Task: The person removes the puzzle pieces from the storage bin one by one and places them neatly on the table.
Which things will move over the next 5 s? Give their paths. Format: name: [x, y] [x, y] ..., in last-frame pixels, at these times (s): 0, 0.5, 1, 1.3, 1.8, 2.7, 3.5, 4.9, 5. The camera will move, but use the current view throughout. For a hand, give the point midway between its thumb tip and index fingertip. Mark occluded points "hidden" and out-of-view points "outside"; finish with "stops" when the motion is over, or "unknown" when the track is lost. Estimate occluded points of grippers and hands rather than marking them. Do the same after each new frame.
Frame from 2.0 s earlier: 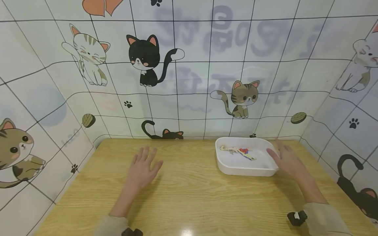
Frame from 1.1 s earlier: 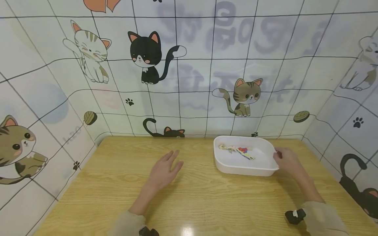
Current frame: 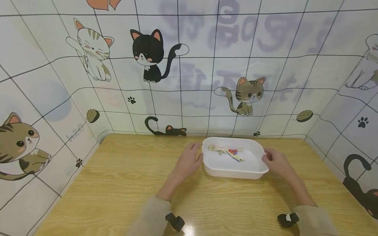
small white and yellow puzzle piece: hidden hidden hidden hidden hidden hidden [223, 154] [197, 141] [194, 142]
left hand: [205, 149] [215, 148] [219, 149] [219, 148] [219, 149] [219, 156] [226, 155] [197, 142] [194, 143]

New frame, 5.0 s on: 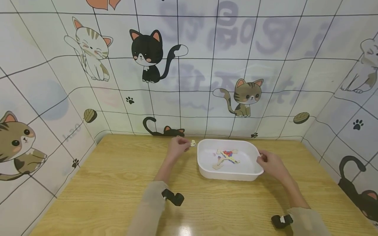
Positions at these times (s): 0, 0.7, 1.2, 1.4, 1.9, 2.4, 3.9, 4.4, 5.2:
small white and yellow puzzle piece: [193, 143] [186, 150] stops
left hand: [192, 144] [186, 150] [185, 149] [185, 147] [189, 142] [206, 141] [222, 166] [225, 169] [229, 161]

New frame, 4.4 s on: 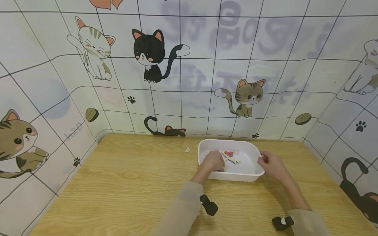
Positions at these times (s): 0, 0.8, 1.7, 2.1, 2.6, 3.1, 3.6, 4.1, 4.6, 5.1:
yellow puzzle piece: hidden hidden [223, 151] [215, 146] [199, 143] [184, 145] [179, 148] stops
left hand: [226, 169] [230, 162] [225, 152] [216, 146] [201, 144] [185, 145] [179, 148] [178, 148] [178, 145] [191, 141]

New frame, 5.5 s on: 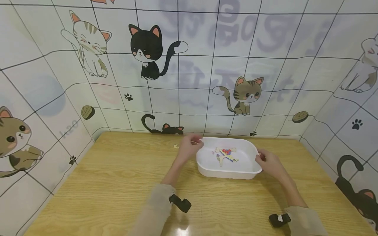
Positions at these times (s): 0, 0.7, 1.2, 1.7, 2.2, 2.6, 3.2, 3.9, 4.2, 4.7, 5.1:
purple puzzle piece: hidden hidden hidden hidden hidden [228, 154] [230, 154] [219, 145] [207, 142] [187, 142] [174, 144]
left hand: [204, 141] [221, 147] [225, 152] [224, 159] [227, 158] [231, 156] [233, 157] [221, 148] [211, 144] [192, 142] [178, 145]

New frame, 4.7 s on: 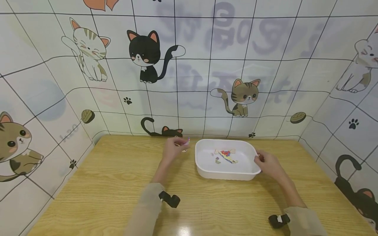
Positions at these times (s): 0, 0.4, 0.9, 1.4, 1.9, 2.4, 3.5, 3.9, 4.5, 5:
purple puzzle piece: [185, 144] [173, 146] [167, 147] [168, 147] hidden hidden [168, 149] stops
left hand: [191, 144] [177, 147] [171, 150] [170, 150] [172, 145] [189, 142] [220, 154] [219, 159] [221, 161] [225, 157]

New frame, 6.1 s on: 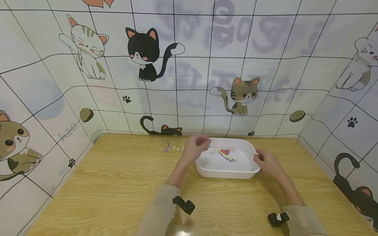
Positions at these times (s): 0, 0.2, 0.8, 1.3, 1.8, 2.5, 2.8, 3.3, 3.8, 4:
gray-green puzzle piece: [207, 146] [201, 145] [182, 143] [167, 143] [159, 146] [161, 146] stops
left hand: [212, 142] [206, 141] [188, 140] [171, 142] [160, 145] [162, 145] [161, 144] [165, 140] [181, 135] [190, 136]

